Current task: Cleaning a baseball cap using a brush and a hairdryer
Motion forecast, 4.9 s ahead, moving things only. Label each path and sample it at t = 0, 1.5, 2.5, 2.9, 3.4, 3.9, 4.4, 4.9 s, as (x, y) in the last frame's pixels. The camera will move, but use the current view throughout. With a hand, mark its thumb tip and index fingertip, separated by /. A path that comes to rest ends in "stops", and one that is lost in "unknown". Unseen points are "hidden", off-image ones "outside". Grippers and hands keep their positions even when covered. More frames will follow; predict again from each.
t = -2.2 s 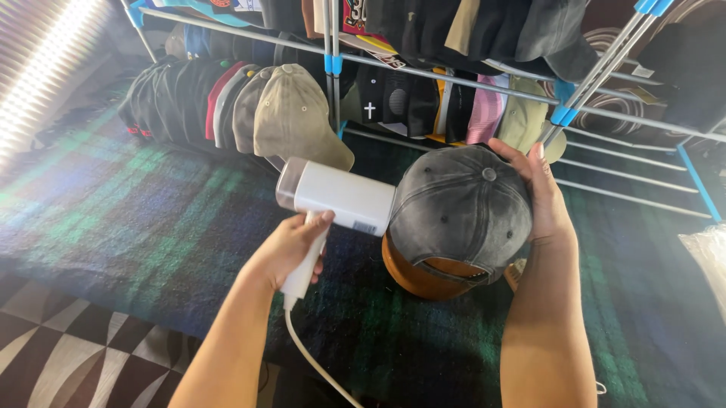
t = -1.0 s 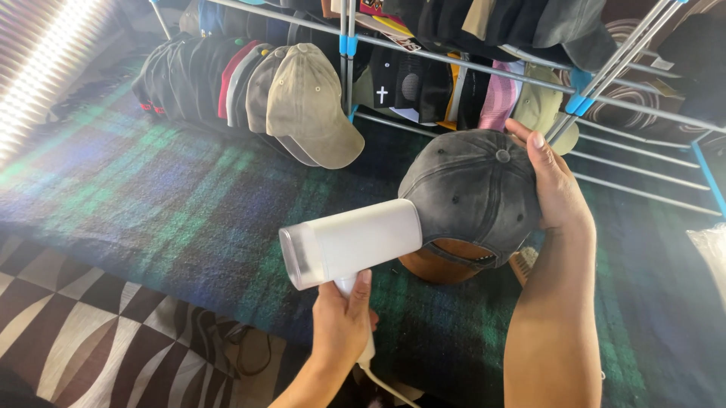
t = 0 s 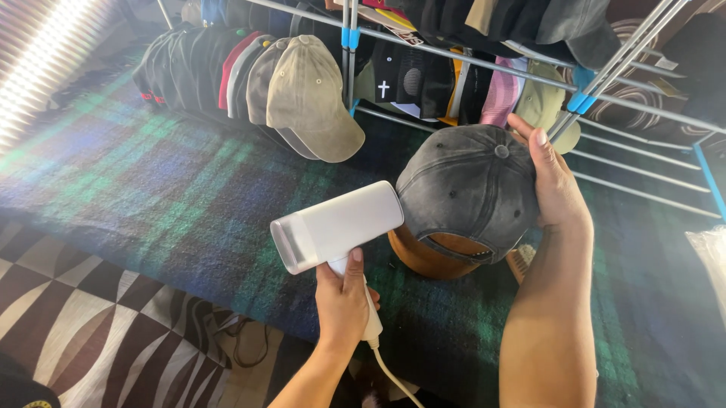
white handheld steamer (hairdryer-like): (338, 228) (331, 230) (539, 94) (578, 113) (568, 288) (487, 316) (564, 192) (533, 313)
left hand: (356, 253)/(345, 247) (352, 255)/(338, 257) (484, 156)/(447, 119) (500, 177)/(480, 135) (464, 254)/(475, 244) (405, 295)/(419, 283) (495, 231)/(467, 174) (448, 282)/(461, 271)
right hand: (539, 130)/(510, 117) (540, 130)/(511, 117) (538, 130)/(506, 131) (536, 126)/(501, 127) (559, 128)/(513, 123) (561, 127)/(510, 123) (562, 149)/(505, 148) (564, 125)/(511, 129)

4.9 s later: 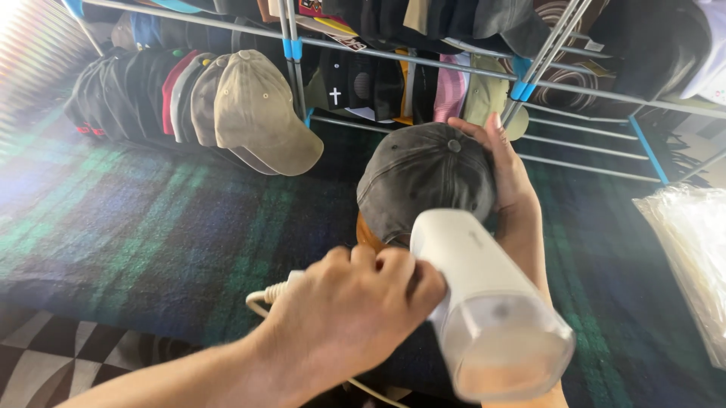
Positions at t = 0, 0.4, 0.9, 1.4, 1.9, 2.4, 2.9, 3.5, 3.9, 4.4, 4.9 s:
white handheld steamer (hairdryer-like): (482, 300) (525, 196) (534, 206) (428, 290) (437, 128) (324, 249) (311, 247) (284, 134) (377, 85) (311, 107) (301, 193)
left hand: (401, 282)/(412, 269) (446, 251)/(417, 191) (453, 244)/(436, 198) (380, 310)/(358, 263) (405, 210)/(365, 187) (347, 279)/(319, 244) (330, 273)/(326, 280) (310, 190)/(283, 165) (374, 118)/(337, 126) (308, 127)/(291, 137) (296, 201)/(297, 220)

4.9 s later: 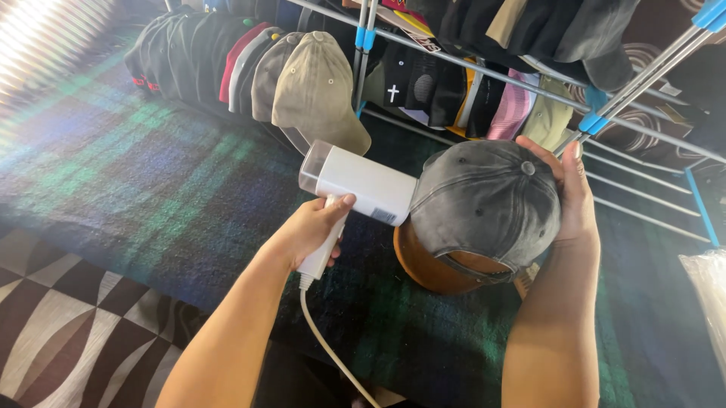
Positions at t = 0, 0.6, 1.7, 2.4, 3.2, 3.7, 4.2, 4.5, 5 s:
white handheld steamer (hairdryer-like): (356, 187) (361, 174) (515, 82) (376, 147) (377, 221) (341, 286) (631, 367) (721, 343) (626, 248)
left hand: (352, 194)/(344, 213) (357, 193)/(348, 211) (514, 93)/(460, 84) (364, 155)/(355, 185) (390, 264)/(365, 240) (367, 333)/(345, 313) outside/(548, 340) (508, 322)/(504, 270) (446, 290)/(462, 273)
right hand: (580, 144)/(521, 138) (571, 145)/(519, 140) (576, 139)/(527, 135) (573, 142)/(527, 136) (578, 140)/(529, 134) (635, 180)/(598, 201) (550, 390)/(551, 324) (614, 359)/(621, 344) (607, 312)/(618, 269)

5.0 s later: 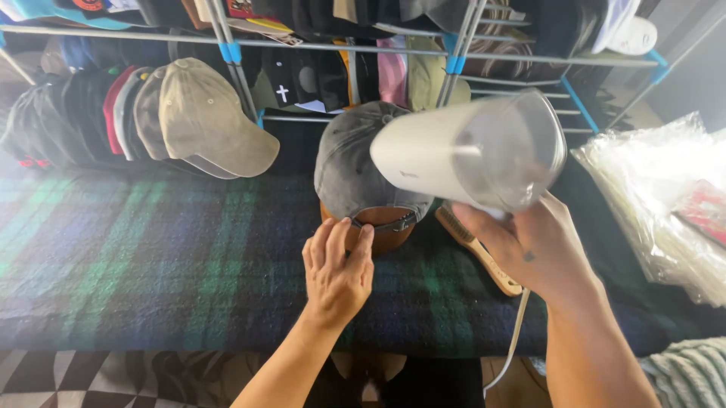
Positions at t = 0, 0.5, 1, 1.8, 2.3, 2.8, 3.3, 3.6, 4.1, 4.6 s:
white handheld steamer (hairdryer-like): (465, 156) (494, 202) (513, 214) (479, 71) (478, 141) (515, 129) (499, 221) (506, 243) (487, 121) (465, 60)
left hand: (364, 247)/(369, 227) (360, 247)/(370, 226) (324, 174)/(321, 153) (325, 152)/(330, 139) (319, 164)/(324, 158) (315, 146)/(324, 145) (316, 148)/(333, 153) (317, 147)/(325, 165) (313, 144)/(331, 142) (314, 144)/(333, 144)
right hand: (464, 211)/(472, 175) (469, 234)/(478, 252) (502, 255)/(507, 265) (493, 96)/(492, 99) (488, 154)/(480, 170) (512, 163)/(518, 166) (479, 252)/(496, 233) (494, 273)/(494, 272) (483, 178)/(505, 150) (480, 89)/(486, 92)

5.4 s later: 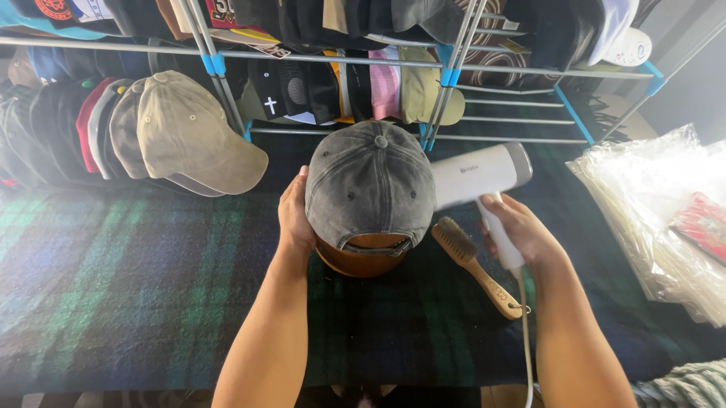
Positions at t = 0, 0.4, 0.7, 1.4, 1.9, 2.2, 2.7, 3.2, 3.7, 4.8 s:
white handheld steamer (hairdryer-like): (479, 177) (506, 144) (504, 190) (521, 159) (494, 198) (498, 256) (488, 264) (486, 247) (502, 215) (462, 150)
right hand: (484, 199)/(480, 205) (511, 180)/(510, 175) (502, 218)/(497, 217) (510, 224)/(525, 190) (479, 246)/(506, 225) (473, 287)/(499, 251) (459, 294)/(472, 283) (468, 268)/(465, 274) (492, 261)/(508, 239) (468, 165)/(467, 180)

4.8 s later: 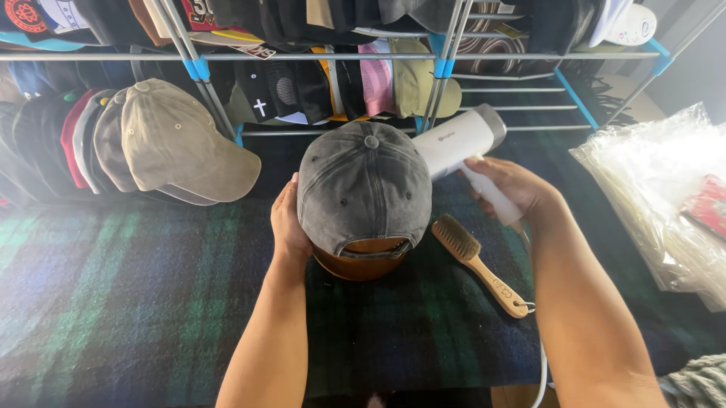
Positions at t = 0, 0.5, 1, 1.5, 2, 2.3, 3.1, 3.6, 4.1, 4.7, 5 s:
white handheld steamer (hairdryer-like): (459, 144) (510, 136) (499, 242) (537, 203) (414, 198) (444, 266) (370, 111) (318, 144) (308, 260) (277, 311) (369, 182)
left hand: (292, 177)/(308, 176) (293, 176)/(309, 177) (293, 182)/(305, 172) (291, 176)/(309, 168) (291, 177)/(311, 168) (292, 177)/(310, 167) (296, 177)/(311, 166) (298, 179)/(311, 166) (303, 177)/(315, 164) (258, 176)/(292, 170) (229, 272)/(244, 244)
right hand: (467, 160)/(466, 175) (510, 171)/(509, 173) (483, 277)/(487, 274) (523, 261)/(542, 235) (440, 263)/(467, 242) (494, 311)/(504, 308) (388, 175)/(446, 151) (352, 210)/(389, 164) (368, 290)/(344, 207) (347, 319)/(319, 273) (354, 265)/(385, 225)

